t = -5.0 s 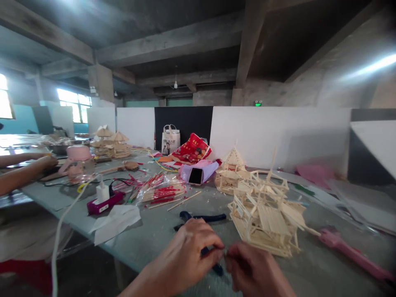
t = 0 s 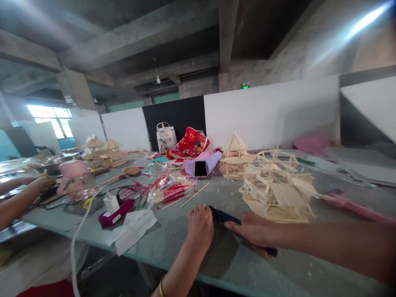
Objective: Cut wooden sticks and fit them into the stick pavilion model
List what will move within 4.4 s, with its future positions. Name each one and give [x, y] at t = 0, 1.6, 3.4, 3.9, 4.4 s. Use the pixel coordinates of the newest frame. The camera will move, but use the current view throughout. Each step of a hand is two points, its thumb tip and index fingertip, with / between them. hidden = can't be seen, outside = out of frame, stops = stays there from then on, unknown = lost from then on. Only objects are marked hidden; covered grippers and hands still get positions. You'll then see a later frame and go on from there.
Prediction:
dark blue cutting pliers: [230, 220] [226, 219] [204, 203] stops
short wooden stick: hidden hidden [192, 199] [254, 204] [282, 214]
left hand: [207, 215]/[210, 217] [202, 215]/[205, 216] [193, 201]/[192, 203] [258, 197]/[254, 199] [284, 207]/[276, 214]
right hand: [227, 221]/[250, 247] [223, 222]/[241, 243] [200, 222]/[211, 203] unknown

